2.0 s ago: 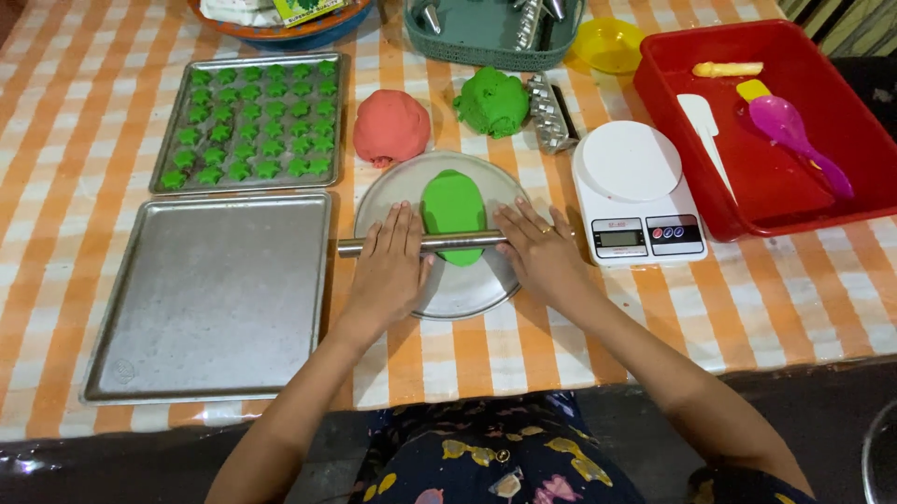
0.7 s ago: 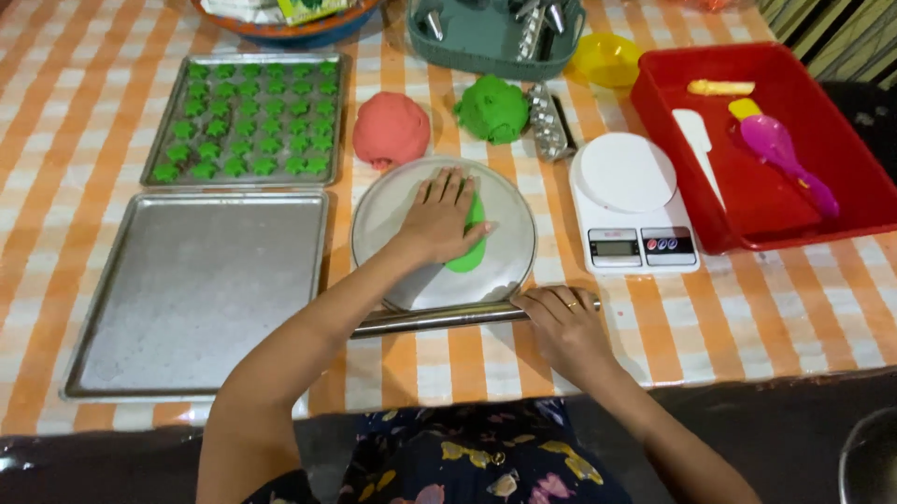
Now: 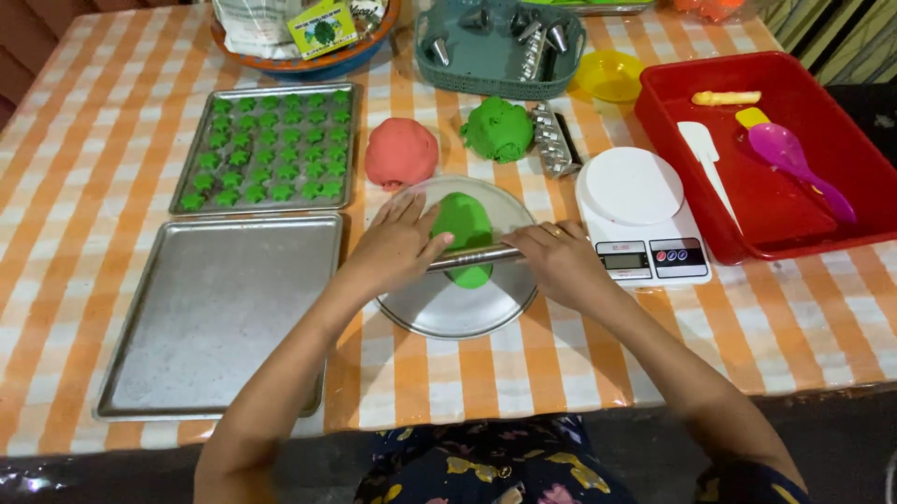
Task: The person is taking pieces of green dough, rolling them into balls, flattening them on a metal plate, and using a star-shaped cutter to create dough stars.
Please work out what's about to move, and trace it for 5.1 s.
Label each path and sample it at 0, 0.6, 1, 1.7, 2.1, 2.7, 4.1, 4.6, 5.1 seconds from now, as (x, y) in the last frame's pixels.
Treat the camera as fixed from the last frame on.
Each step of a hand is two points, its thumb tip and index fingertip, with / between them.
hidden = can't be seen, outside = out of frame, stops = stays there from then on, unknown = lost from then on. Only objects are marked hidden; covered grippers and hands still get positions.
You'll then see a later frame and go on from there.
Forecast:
steel rolling pin: (476, 256) (467, 243) (464, 216) (465, 200) (464, 216) (468, 250) (723, 90) (717, 139) (711, 184)
left hand: (450, 237)/(437, 208) (457, 210)/(440, 183) (436, 143)/(413, 117) (422, 111)/(422, 99) (436, 153)/(422, 119) (449, 228)/(437, 200) (469, 353)/(447, 297) stops
right hand: (525, 256)/(510, 241) (481, 209)/(489, 169) (487, 151)/(493, 113) (503, 106)/(495, 105) (485, 153)/(491, 133) (493, 233)/(502, 208) (730, 182)/(737, 168) (703, 164)/(695, 161) (574, 140)/(576, 146)

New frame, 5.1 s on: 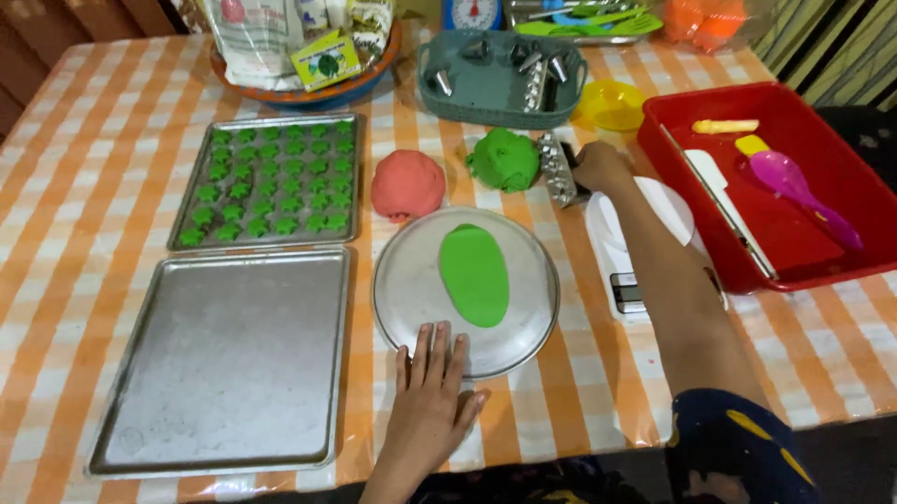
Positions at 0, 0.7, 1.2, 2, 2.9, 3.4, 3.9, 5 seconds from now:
metal star cutter with black handle: (562, 169) (494, 260) (483, 272) (490, 283) (488, 291) (490, 288) (487, 288) (491, 294)
left hand: (485, 393)/(464, 336) (486, 392)/(464, 335) (488, 392)/(466, 336) (531, 208)/(544, 185) (508, 228)/(529, 221) (508, 225)/(517, 228) (508, 236)/(523, 233) (503, 244)/(530, 240)
right hand: (578, 168)/(579, 173) (494, 247)/(483, 244) (480, 258)/(476, 256) (511, 290)/(489, 289) (517, 297)/(488, 295) (519, 299)/(494, 298) (544, 270)/(532, 271) (487, 295)/(498, 302)

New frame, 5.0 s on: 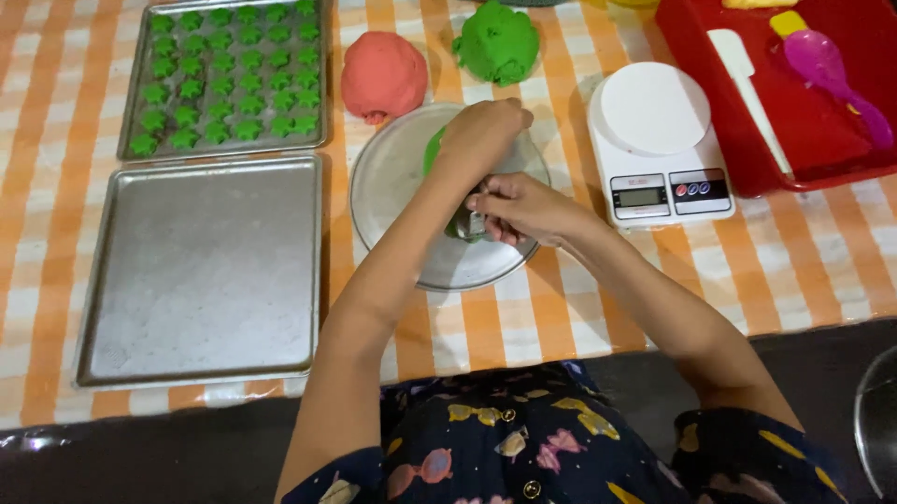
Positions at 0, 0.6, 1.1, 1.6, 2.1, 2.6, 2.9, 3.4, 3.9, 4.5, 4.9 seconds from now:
thin green dough strip: hidden hidden hidden hidden hidden hidden hidden hidden (436, 80) outside (504, 38)
left hand: (488, 146)/(518, 140) (492, 140)/(521, 131) (489, 140)/(536, 129) (486, 142)/(537, 129) (493, 141)/(538, 130) (492, 142)/(538, 126) (493, 144)/(539, 128) (491, 131)/(542, 97) (493, 128)/(509, 127) (501, 136)/(520, 130) (500, 135)/(525, 120)
right hand: (469, 202)/(481, 210) (501, 224)/(498, 187) (491, 205)/(495, 181) (494, 221)/(491, 181) (498, 208)/(489, 177) (507, 173)/(504, 169) (496, 175)/(493, 157) (495, 156)/(486, 143) (444, 16)/(439, 16) outside (539, 28)/outside

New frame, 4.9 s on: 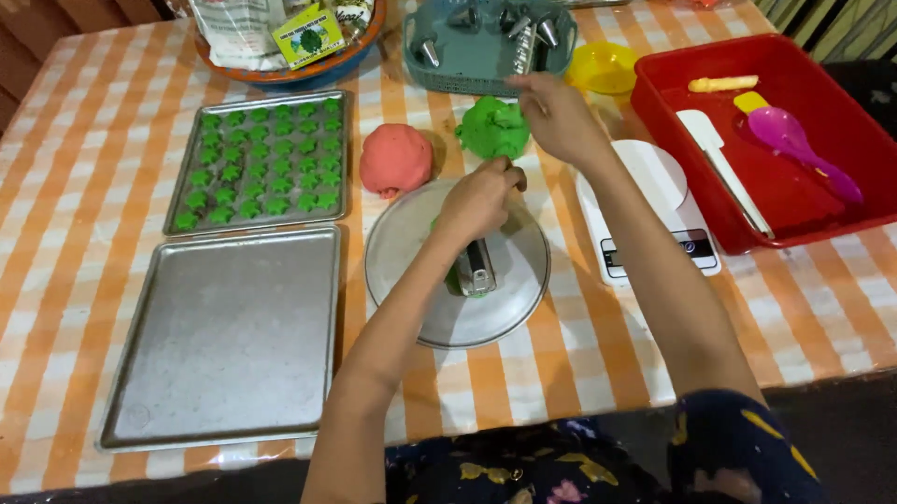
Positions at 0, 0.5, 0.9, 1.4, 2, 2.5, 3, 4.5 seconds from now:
flattened green dough piece: (454, 273) (454, 273) (454, 273) (447, 249) (477, 371) (514, 147) (473, 158) (473, 158)
left hand: (498, 201)/(519, 188) (495, 170)/(526, 161) (444, 201)/(443, 178) (428, 240)/(433, 223) (460, 331)/(473, 329) (486, 122)/(500, 95) (444, 263)/(444, 243) (490, 194)/(518, 182)
right hand: (526, 115)/(501, 95) (476, 253)/(453, 247) (490, 245)/(450, 247) (489, 245)/(452, 248) (489, 244)/(452, 247) (486, 249)/(454, 248) (496, 247)/(455, 247) (488, 293)/(497, 268)

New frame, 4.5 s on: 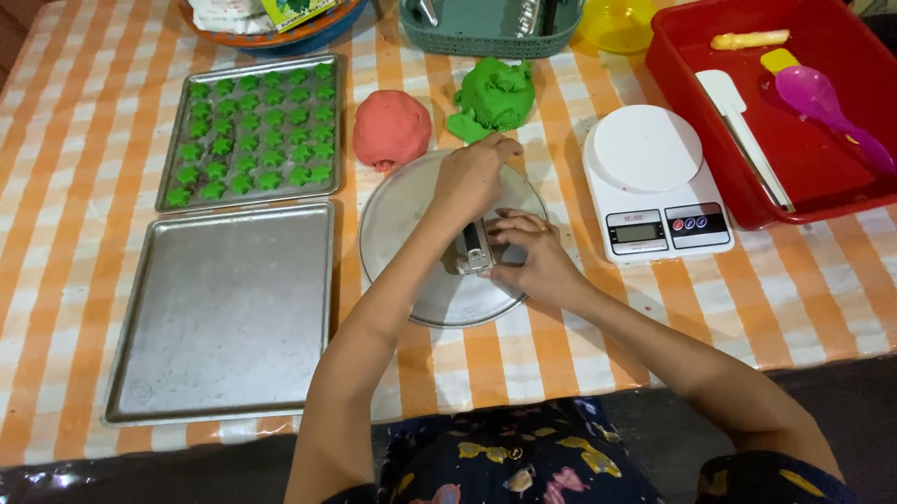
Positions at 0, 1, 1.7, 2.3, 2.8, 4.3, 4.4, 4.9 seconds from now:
right hand: (485, 273)/(495, 247) (487, 282)/(497, 272) (494, 258)/(495, 245) (500, 244)/(500, 238) (491, 232)/(493, 234) (490, 227)/(499, 226) stops

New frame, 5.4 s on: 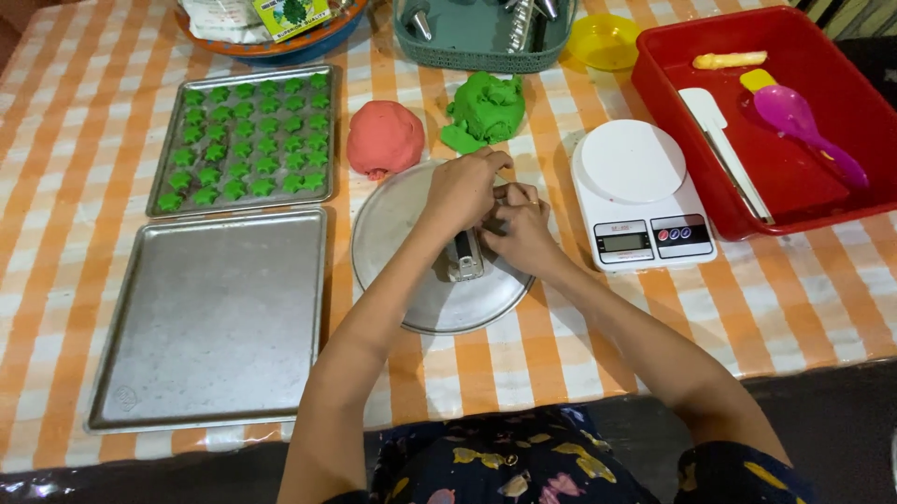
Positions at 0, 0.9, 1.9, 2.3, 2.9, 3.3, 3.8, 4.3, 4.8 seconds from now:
left hand: (481, 182)/(507, 172) (484, 181)/(507, 174) (482, 180)/(507, 167) (482, 179)/(504, 171) (480, 180)/(507, 167) (475, 177)/(505, 144) (473, 177)/(504, 141) (471, 179)/(503, 148) (467, 171)/(490, 121)
right hand: (483, 232)/(486, 230) (486, 231)/(490, 226) (478, 215)/(474, 205) (471, 212)/(480, 200) (495, 212)/(496, 209) (498, 249)/(480, 233) (487, 220)/(488, 221) (510, 228)/(500, 225) (508, 191)/(499, 179)

